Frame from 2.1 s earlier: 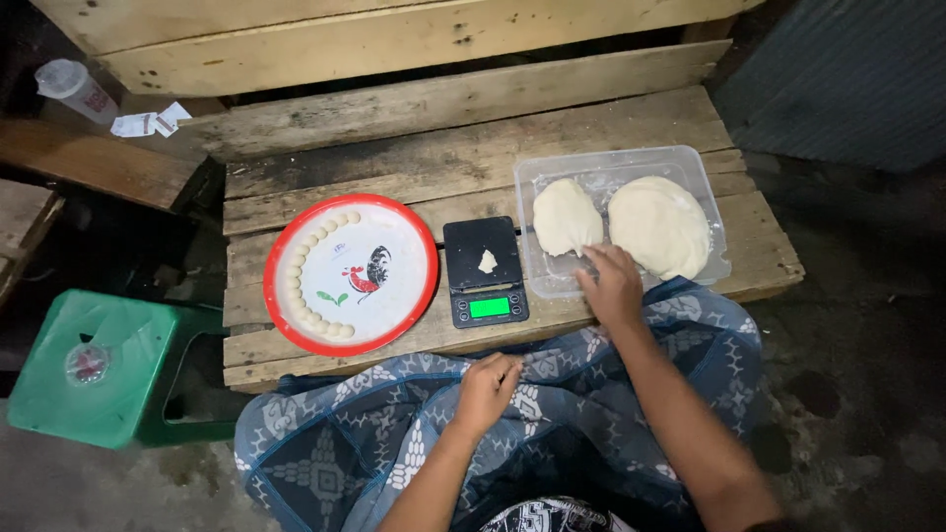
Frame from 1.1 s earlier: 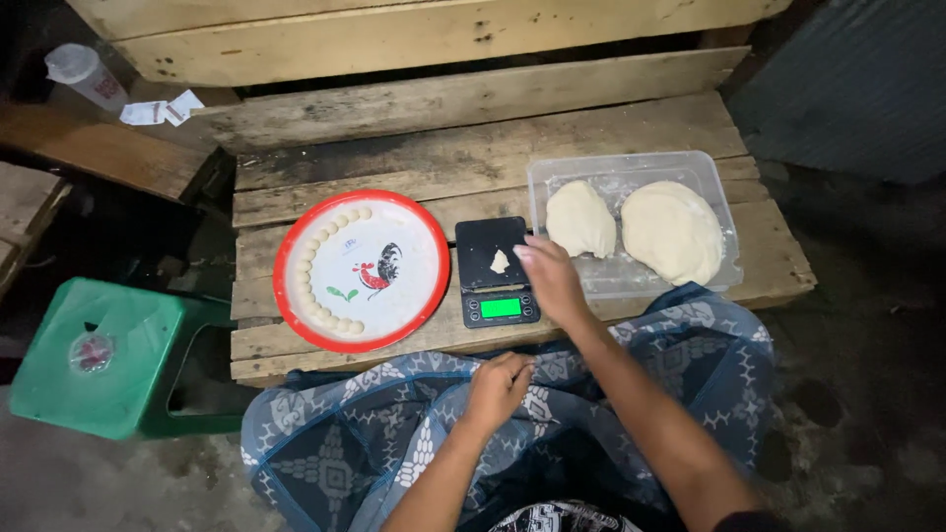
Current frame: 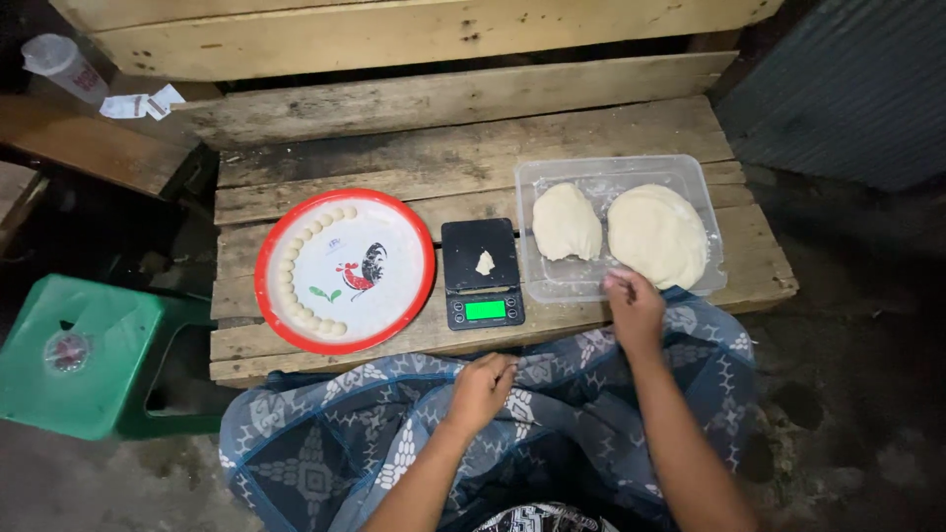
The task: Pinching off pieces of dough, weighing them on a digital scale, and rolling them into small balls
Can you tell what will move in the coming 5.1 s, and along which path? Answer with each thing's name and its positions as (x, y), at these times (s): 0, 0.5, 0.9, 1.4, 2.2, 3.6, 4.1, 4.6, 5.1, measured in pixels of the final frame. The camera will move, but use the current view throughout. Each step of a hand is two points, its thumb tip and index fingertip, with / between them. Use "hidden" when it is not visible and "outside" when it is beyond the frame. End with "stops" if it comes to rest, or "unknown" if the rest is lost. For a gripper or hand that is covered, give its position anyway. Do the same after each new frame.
small dough piece: (485, 263) (485, 263) (485, 263) (486, 263) hidden hidden (488, 394) (345, 315) (349, 318)
left hand: (515, 369)/(521, 365) (513, 364)/(519, 361) (508, 360)/(513, 359) (488, 270)/(487, 256) (556, 381)/(564, 343) (547, 372)/(529, 384) (478, 380)/(491, 374) (359, 315)/(345, 312) (349, 335)/(355, 316)
right hand: (608, 283)/(610, 273) (588, 280)/(593, 269) (583, 279)/(582, 270) (583, 281)/(581, 272) (527, 356)/(532, 317) (519, 483)/(517, 409) (537, 430)/(553, 354) (524, 363)/(540, 318) (522, 355)/(538, 317)

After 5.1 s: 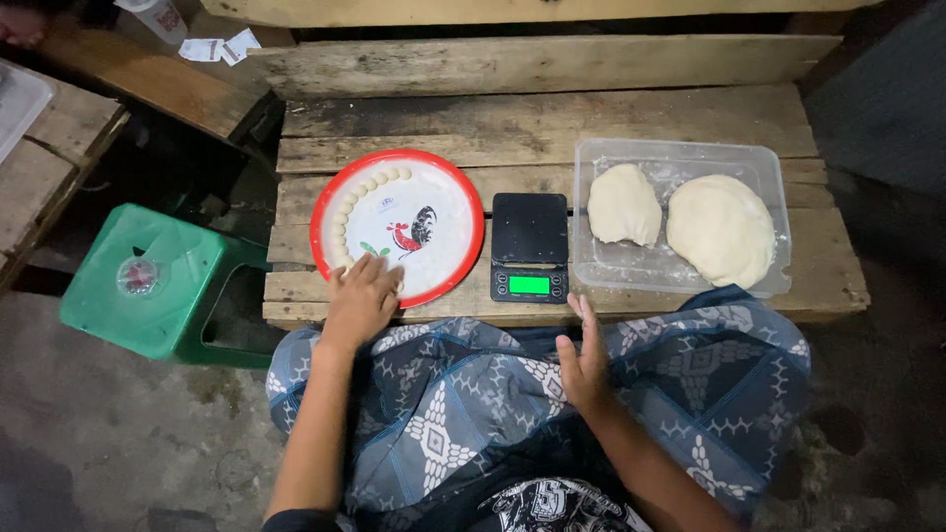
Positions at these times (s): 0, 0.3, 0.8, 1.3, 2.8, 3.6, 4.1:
small dough piece: hidden hidden hidden hidden (634, 260) (629, 277) (563, 244)
left hand: (392, 296)/(399, 278) (424, 294)/(415, 289) (627, 512)/(648, 451) outside/(877, 525) (631, 344)/(629, 289) stops
right hand: (562, 337)/(582, 301) (555, 333)/(569, 301) (599, 318)/(609, 298) (569, 315)/(577, 295) (632, 267)/(638, 271) (628, 268)/(629, 276) (572, 234)/(578, 208)

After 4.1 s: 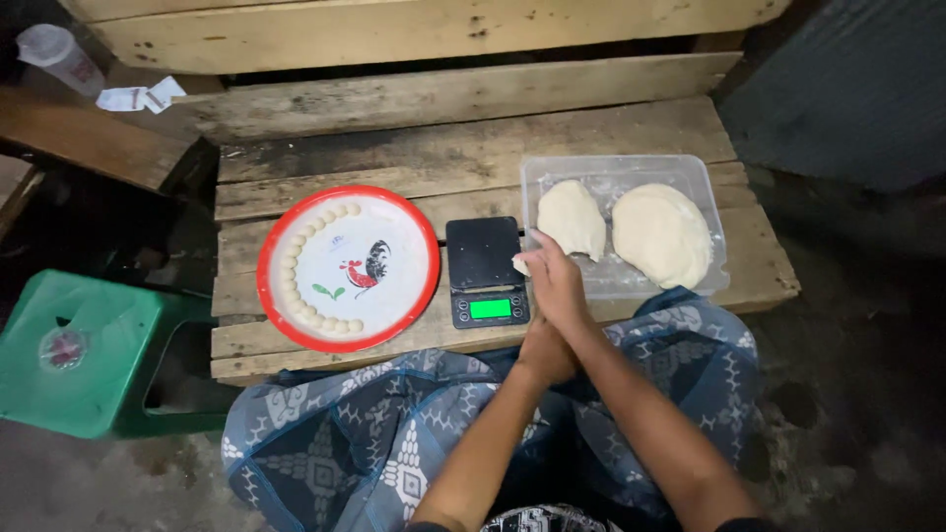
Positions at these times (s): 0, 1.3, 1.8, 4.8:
small dough piece: (520, 265) (489, 261) (489, 261) hidden
left hand: (594, 353)/(589, 308) (563, 377)/(557, 379) (563, 371)/(555, 378) (530, 421)/(550, 416)
right hand: (528, 255)/(531, 229) (579, 290)/(581, 284) (576, 291)/(580, 281) (527, 459)/(524, 370)

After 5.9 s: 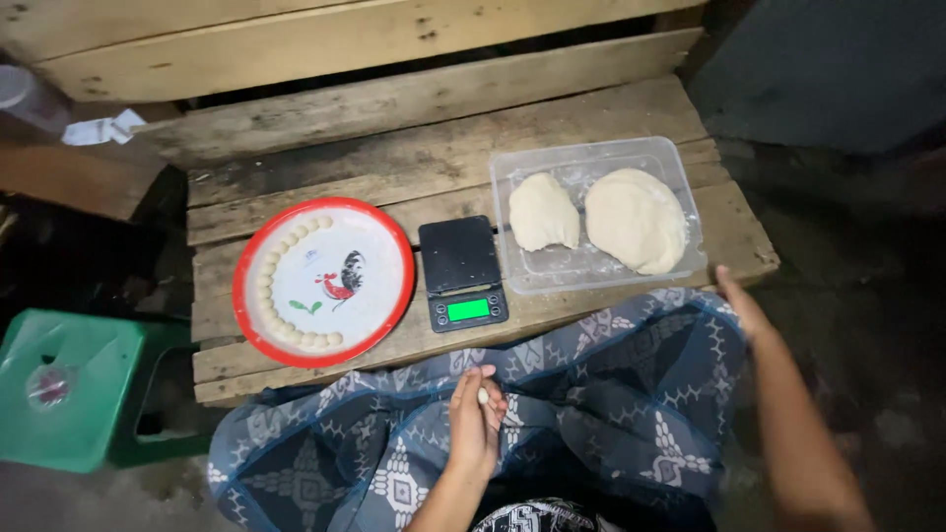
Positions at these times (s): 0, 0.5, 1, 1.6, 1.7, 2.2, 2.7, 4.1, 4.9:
small dough piece: (483, 396) (490, 409) (498, 425) hidden hidden hidden hidden hidden (326, 344)
left hand: (481, 373)/(490, 369) (497, 369)/(540, 389) (493, 381)/(513, 383) (359, 329)/(353, 327) (352, 325)/(349, 322) (326, 341)/(320, 327) (355, 332)/(351, 326) (402, 327)/(396, 313) (439, 341)/(422, 313)
right hand: (721, 265)/(700, 289) (519, 400)/(527, 347) (517, 411)/(516, 344) (509, 360)/(511, 321) (510, 358)/(511, 322) (512, 355)/(510, 325) (511, 353)/(508, 326) (506, 353)/(501, 332) (519, 346)/(517, 326)

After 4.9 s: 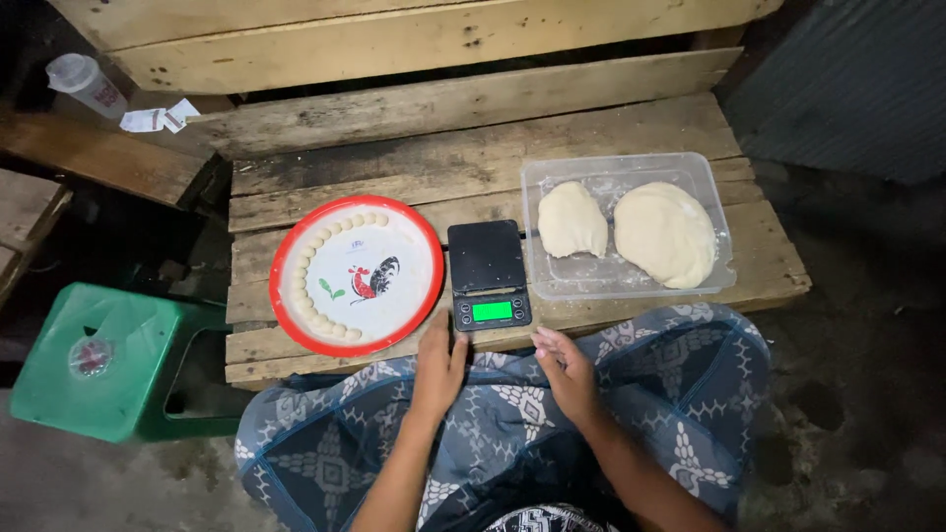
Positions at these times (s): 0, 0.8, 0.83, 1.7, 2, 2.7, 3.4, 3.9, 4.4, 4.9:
small dough piece: hidden hidden hidden hidden hidden hidden hidden (590, 284) (601, 294) (560, 323)
left hand: (463, 339)/(448, 310) (462, 346)/(451, 308) (462, 346)/(450, 308) (575, 373)/(574, 333) (592, 365)/(584, 319) (595, 363)/(594, 315) (594, 362)/(595, 315) (594, 359)/(596, 308) (586, 355)/(595, 306) (563, 321)/(558, 320)
right hand: (540, 350)/(539, 330) (523, 342)/(533, 309) (523, 342)/(533, 311) (589, 311)/(600, 305) (590, 317)/(601, 309) (562, 277)/(566, 269) (568, 269)/(565, 258) (586, 285)/(587, 280) (615, 295)/(615, 281) (587, 321)/(599, 286)

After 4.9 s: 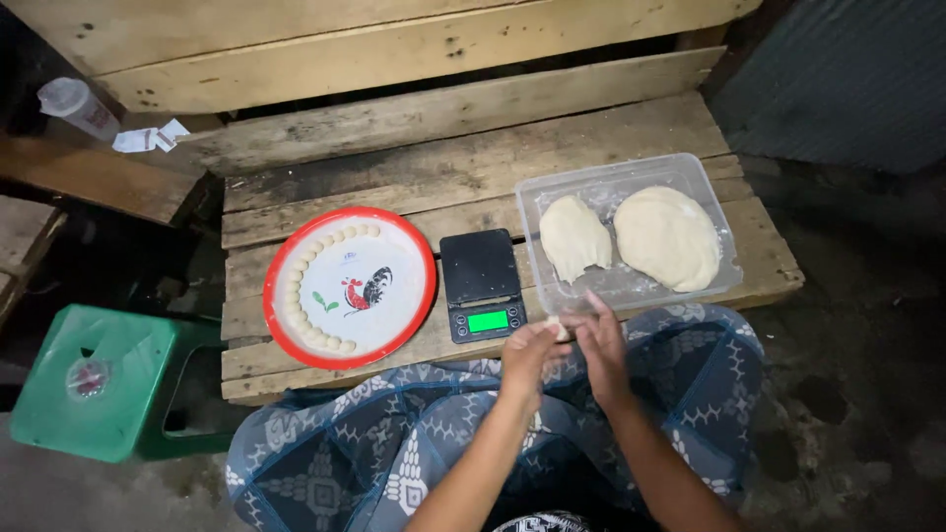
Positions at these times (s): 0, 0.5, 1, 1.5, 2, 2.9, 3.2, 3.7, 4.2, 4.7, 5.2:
small dough piece: (554, 328) (481, 265) stops
left hand: (557, 327)/(552, 325) (488, 279)/(487, 265) (471, 359)/(474, 362) (469, 357)/(473, 364) (461, 354)/(469, 358) (462, 352)/(469, 356) (459, 353)/(468, 358) (456, 353)/(466, 360) (463, 355)/(471, 356) (462, 357)/(470, 350) (461, 355)/(469, 347)
right hand: (581, 326)/(591, 290) (583, 311)/(593, 284) (588, 308)/(565, 328) (579, 309)/(567, 302) (561, 283)/(582, 277) (558, 275)/(557, 264) (499, 264)/(496, 269) (532, 264)/(534, 266) (609, 308)/(614, 298) (571, 279)/(579, 265) (570, 277)/(575, 273)

